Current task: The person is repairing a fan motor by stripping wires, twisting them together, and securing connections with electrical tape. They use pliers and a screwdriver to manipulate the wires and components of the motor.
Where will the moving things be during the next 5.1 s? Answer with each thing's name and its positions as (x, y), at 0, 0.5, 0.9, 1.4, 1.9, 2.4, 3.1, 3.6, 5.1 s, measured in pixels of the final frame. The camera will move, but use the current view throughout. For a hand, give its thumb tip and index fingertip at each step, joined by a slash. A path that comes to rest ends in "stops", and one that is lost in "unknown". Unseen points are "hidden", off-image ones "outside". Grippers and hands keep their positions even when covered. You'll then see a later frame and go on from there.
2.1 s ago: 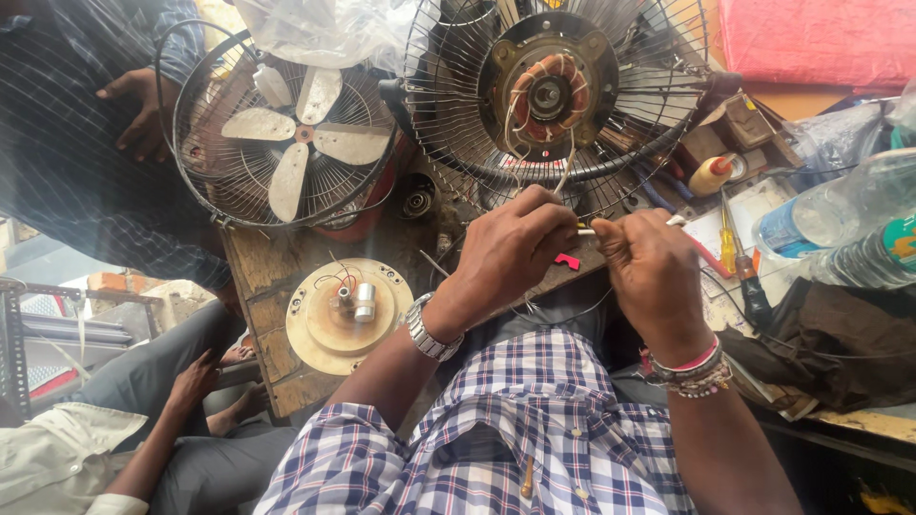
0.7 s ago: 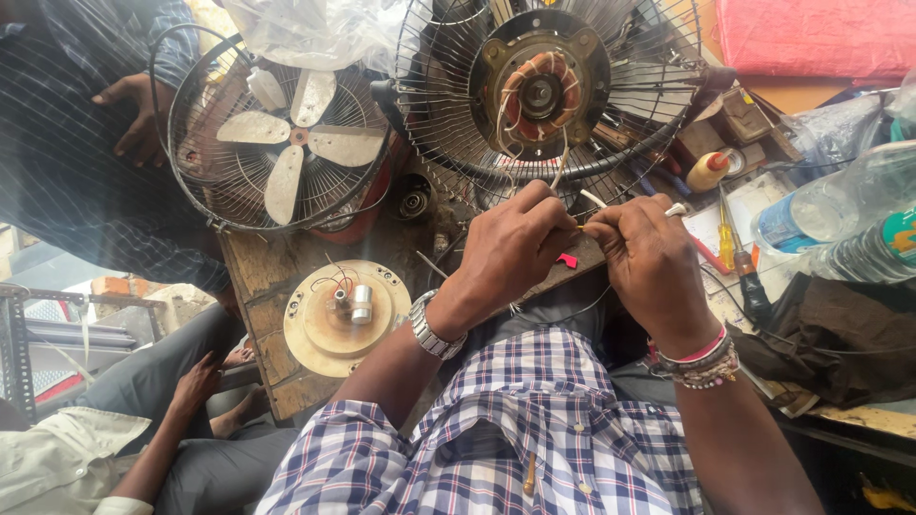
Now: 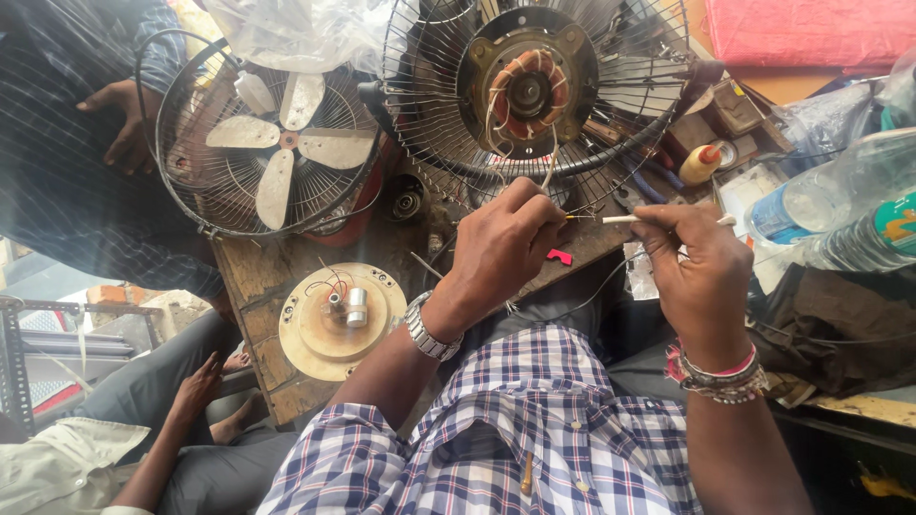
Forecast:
white insulating sleeve: (661, 219) (656, 224) (646, 223) (637, 226) (661, 223) (655, 223) (627, 206) stops
left hand: (559, 223)/(556, 219) (560, 220)/(555, 218) (564, 228)/(559, 222) (569, 235)/(573, 203) (568, 228)/(563, 219) (569, 231)/(565, 220) (575, 218)/(574, 202) (583, 224)/(586, 209) (582, 225)/(584, 213)
right hand: (631, 223)/(646, 207) (630, 229)/(639, 218) (616, 230)/(624, 219) (607, 234)/(610, 219) (631, 229)/(638, 217) (624, 228)/(631, 217) (624, 216)/(634, 204) (619, 206)/(617, 196) (615, 209)/(616, 198)

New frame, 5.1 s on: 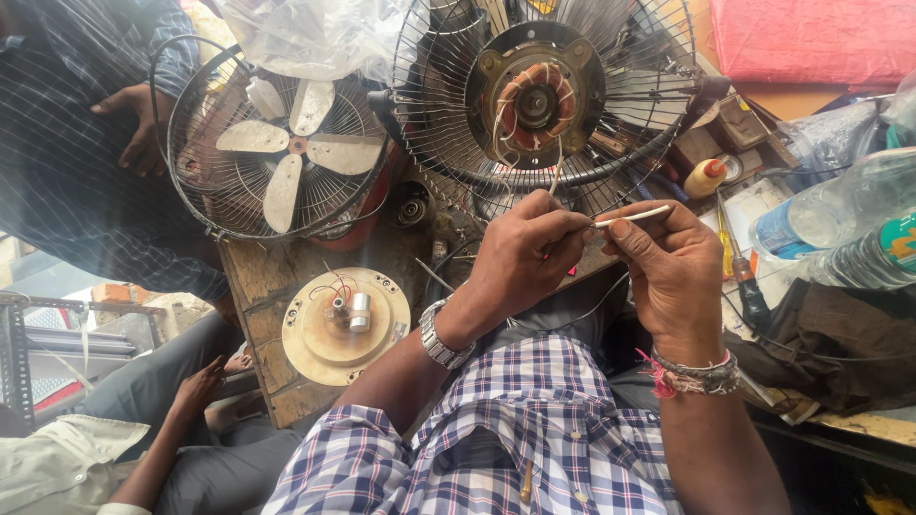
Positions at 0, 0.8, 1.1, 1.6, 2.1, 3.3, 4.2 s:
white insulating sleeve: (633, 217) (626, 224) (620, 228) (602, 206) (597, 200) (574, 187) (560, 200)
thin black wire: (584, 315) (584, 318) (584, 318) (566, 326) (511, 299) (524, 287) (520, 312)
left hand: (588, 238)/(590, 226) (586, 241)/(594, 209) (594, 247)/(598, 221) (586, 233)/(581, 223) (576, 227)/(573, 213) (565, 221)/(563, 214) (556, 234)/(553, 224)
right hand: (621, 224)/(622, 213) (607, 234)/(610, 220) (603, 239)/(605, 226) (565, 258)/(566, 236) (539, 248)/(537, 240) (546, 250)/(538, 246) (552, 252)/(573, 215)

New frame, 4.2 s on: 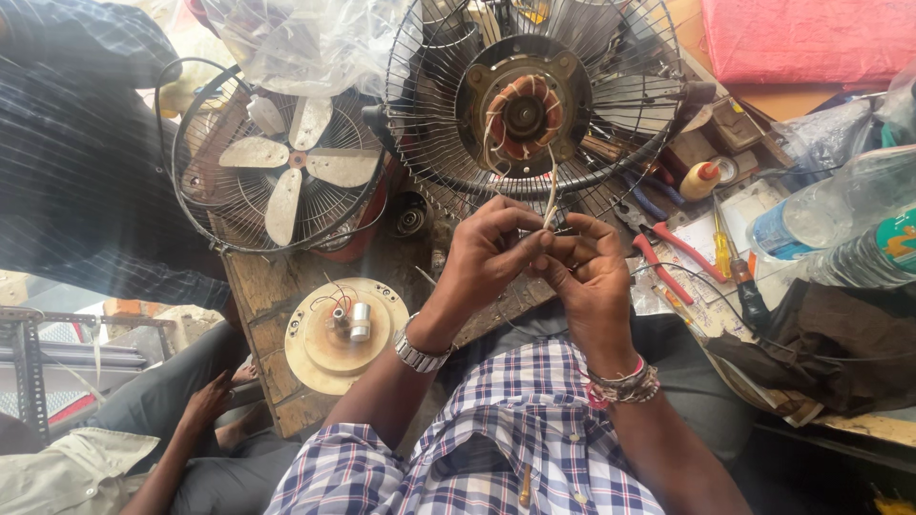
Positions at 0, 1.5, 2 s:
thin black wire: (515, 318) (511, 293) (533, 309)
white motor lead wire: (554, 175) (551, 154) hidden
left hand: (547, 240)/(545, 230) (491, 224)/(494, 217) (489, 186)/(495, 171)
right hand: (544, 257)/(565, 221) (489, 177)/(506, 170) (521, 142)/(518, 149)

